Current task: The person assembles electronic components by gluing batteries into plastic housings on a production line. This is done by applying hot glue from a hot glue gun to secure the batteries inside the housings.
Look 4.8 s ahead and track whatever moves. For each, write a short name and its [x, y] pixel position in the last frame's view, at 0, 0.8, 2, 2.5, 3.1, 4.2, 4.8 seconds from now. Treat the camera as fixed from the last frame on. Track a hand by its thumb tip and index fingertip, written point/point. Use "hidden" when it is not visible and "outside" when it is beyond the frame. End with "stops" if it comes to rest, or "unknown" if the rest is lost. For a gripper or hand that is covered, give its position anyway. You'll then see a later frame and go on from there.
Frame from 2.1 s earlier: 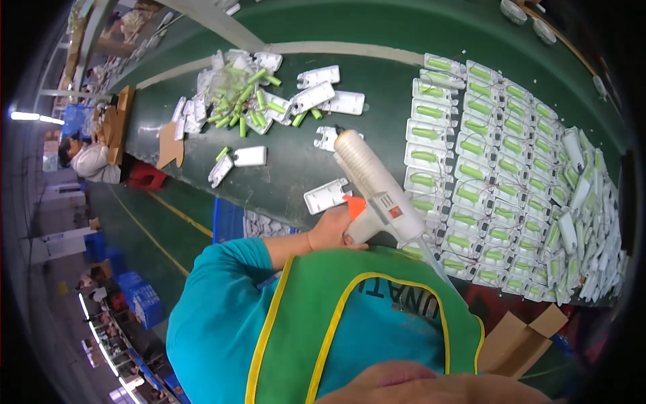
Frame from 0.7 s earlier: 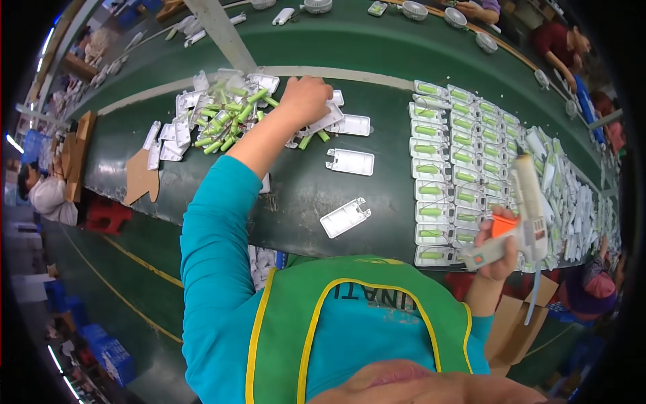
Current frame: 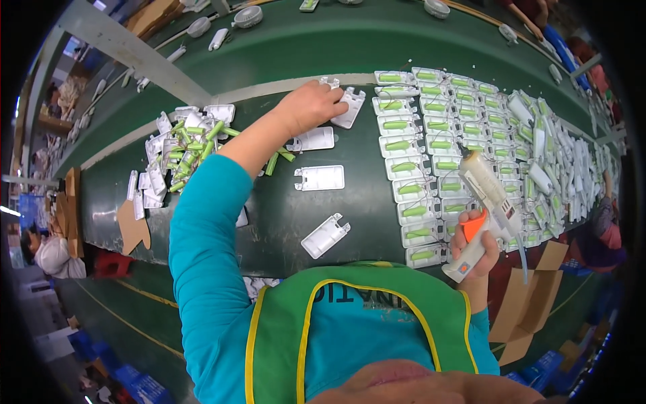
hot glue gun: [492, 202] [489, 199] [483, 207] [483, 208] [480, 210] [484, 207] [484, 221]
white plastic housing: [329, 83] [358, 82] [353, 79] stops
white plastic housing: [312, 139] [312, 139] [324, 149] [343, 153] [355, 116] [351, 113] [351, 113]
white plastic housing: [320, 178] [320, 178] [338, 167] [357, 173] [352, 137] stops
green battery with wire: [242, 161] [242, 161] [242, 161] [242, 161] [242, 161] [242, 161] [266, 168]
left hand: [330, 111]/[332, 110] [344, 91]/[347, 84] [328, 167]/[332, 165] [341, 167]/[339, 158] [345, 129]/[343, 123] [375, 386]/[372, 378] [248, 169]/[263, 142]
right hand: [488, 233]/[472, 209] [488, 234]/[470, 212] [483, 242]/[464, 219] [483, 241]/[464, 218] [480, 255]/[459, 223] [486, 253]/[464, 221] [483, 257]/[466, 227]

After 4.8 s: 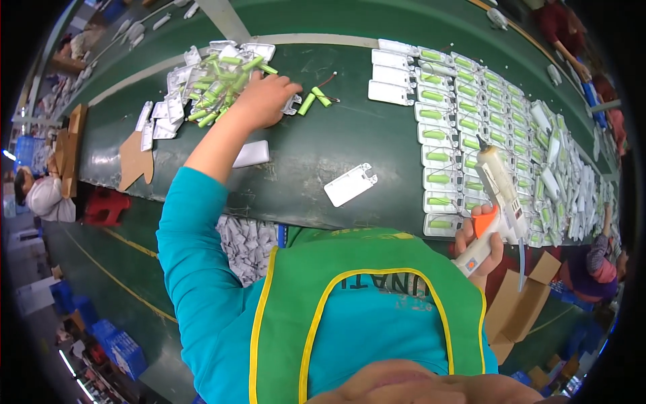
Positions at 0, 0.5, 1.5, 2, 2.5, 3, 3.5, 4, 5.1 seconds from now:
hot glue gun: [503, 200] [497, 193] [497, 193] [494, 195] [496, 194] [495, 195] [496, 191] [523, 160] [457, 49]
white plastic housing: [350, 185] [350, 185] [350, 185] [350, 185] [350, 185] [350, 185] [350, 185] [395, 187] [397, 153]
white plastic housing: [283, 102] [319, 73] [376, 122] [379, 122] [383, 122] [399, 113] stops
white plastic housing: hidden [325, 83] [396, 138] [396, 138] [396, 138] [407, 132] [395, 132] stops
green battery with wire: [304, 104] [326, 114] [374, 163] stops
left hand: [276, 110]/[298, 87] [301, 62]/[301, 50] [368, 113]/[369, 104] [381, 129]/[392, 131] [372, 133]/[380, 125] [386, 126]/[400, 120] [359, 185]/[364, 171] [380, 198]/[385, 193] [378, 53]/[380, 45]
right hand: [499, 234]/[485, 204] [497, 227]/[484, 199] [496, 225]/[481, 198] [495, 227]/[479, 199] [495, 228]/[480, 201] [494, 229]/[479, 201] [497, 230]/[481, 199] [520, 200]/[502, 166] [453, 56]/[438, 56]

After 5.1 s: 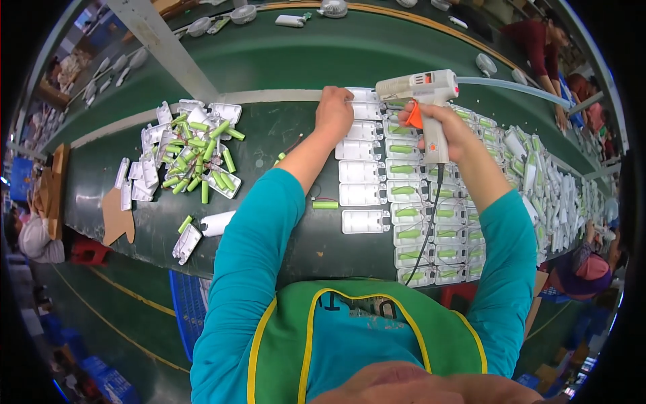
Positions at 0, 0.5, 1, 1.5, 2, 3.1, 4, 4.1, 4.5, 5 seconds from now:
hot glue gun: [426, 96] [417, 97] [420, 101] [425, 99] [419, 103] [415, 103] [418, 103] [418, 103] [418, 115] [415, 110]
green battery with wire: hidden hidden hidden hidden hidden [288, 122] [361, 95] [360, 98] [362, 107] [360, 105]
left hand: [346, 104]/[348, 95] [346, 111]/[349, 105] [348, 110]/[348, 101] [353, 106]/[352, 102] [349, 98]/[352, 86] [290, 132]/[290, 113] [357, 96]/[358, 89] [355, 99]/[356, 94] [354, 106]/[353, 103] [351, 105]/[352, 105]
right hand: [422, 105]/[406, 105] [414, 106]/[399, 110] [417, 110]/[403, 113] [421, 108]/[408, 110] [415, 113]/[403, 115] [406, 114]/[403, 125] [415, 113]/[407, 119] [415, 115]/[407, 121] [413, 129]/[407, 136] [410, 123]/[404, 131]

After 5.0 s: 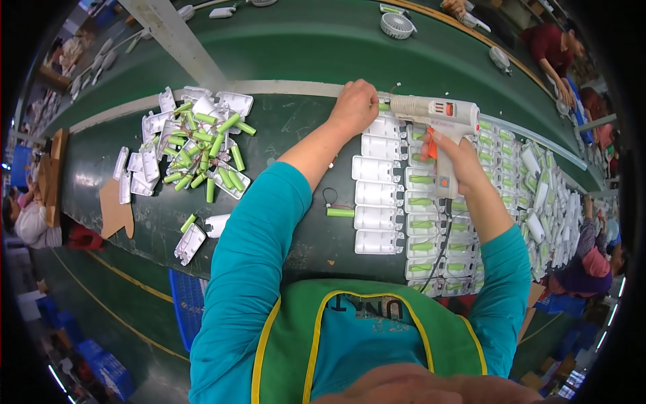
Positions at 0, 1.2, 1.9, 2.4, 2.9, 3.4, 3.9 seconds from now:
hot glue gun: [442, 119] [433, 137] [446, 146] [443, 141] [449, 148] [434, 162] [443, 165]
green battery with wire: hidden [336, 117] [379, 127] stops
green battery with wire: [340, 212] [340, 212] [340, 212] [340, 212] [340, 212] [330, 196] [350, 140]
left hand: [372, 104]/[373, 104] [324, 128]/[325, 122] [369, 125]/[369, 123] [370, 123]/[369, 122] [360, 150]/[358, 145] [320, 199]/[322, 190] [359, 146]/[355, 136]
right hand: [436, 133]/[428, 140] [429, 153]/[420, 156] [445, 163]/[432, 162] [437, 158]/[428, 161] [445, 168]/[433, 169] [432, 182]/[419, 180] [438, 187]/[430, 188]

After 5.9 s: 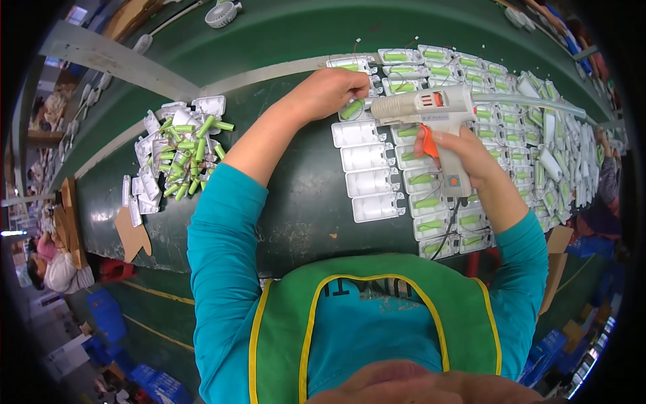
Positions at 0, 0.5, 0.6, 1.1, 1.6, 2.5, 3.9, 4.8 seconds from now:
hot glue gun: [433, 112] [427, 114] [428, 114] [430, 111] [439, 110] [432, 117] [433, 148] [432, 143]
green battery with wire: hidden hidden hidden hidden hidden hidden [250, 202] [281, 207]
green battery with wire: hidden hidden hidden hidden hidden hidden [272, 197] [320, 225]
left hand: [354, 91]/[355, 93] [341, 102]/[344, 91] [343, 109]/[343, 98] [354, 112]/[352, 104] [356, 110]/[353, 106] [348, 101]/[349, 91] [265, 201]/[258, 185] [285, 198]/[276, 193]
right hand: [435, 135]/[420, 130] [430, 138]/[415, 134] [432, 138]/[416, 133] [432, 134]/[418, 132] [440, 136]/[426, 130] [432, 144]/[422, 141] [436, 183]/[418, 168] [429, 175]/[424, 169]

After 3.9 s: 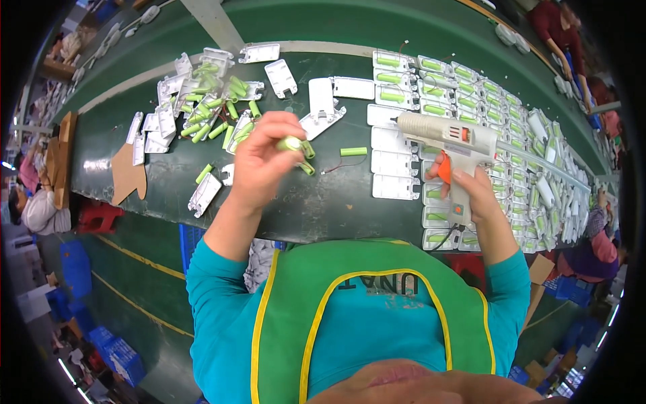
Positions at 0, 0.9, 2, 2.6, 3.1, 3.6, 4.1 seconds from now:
hot glue gun: [456, 141] [454, 140] [473, 151] [454, 139] [456, 146] [448, 161] [458, 167]
green battery with wire: [291, 144] [315, 160] [383, 118] stops
green battery with wire: [353, 151] [353, 151] [353, 151] [353, 151] [353, 151] [349, 130] [384, 138]
green battery with wire: [307, 149] [342, 190] [317, 190] stops
left hand: [302, 149]/[301, 131] [319, 154]/[311, 147] [379, 122]/[379, 115] [382, 120]/[380, 117] [374, 123]/[369, 114] [348, 144]/[346, 132] [381, 146]/[380, 133]
right hand: [456, 171]/[439, 158] [448, 166]/[442, 163] [473, 177]/[456, 163] [449, 163]/[437, 158] [451, 174]/[440, 167] [448, 191]/[435, 180] [448, 197]/[444, 184]

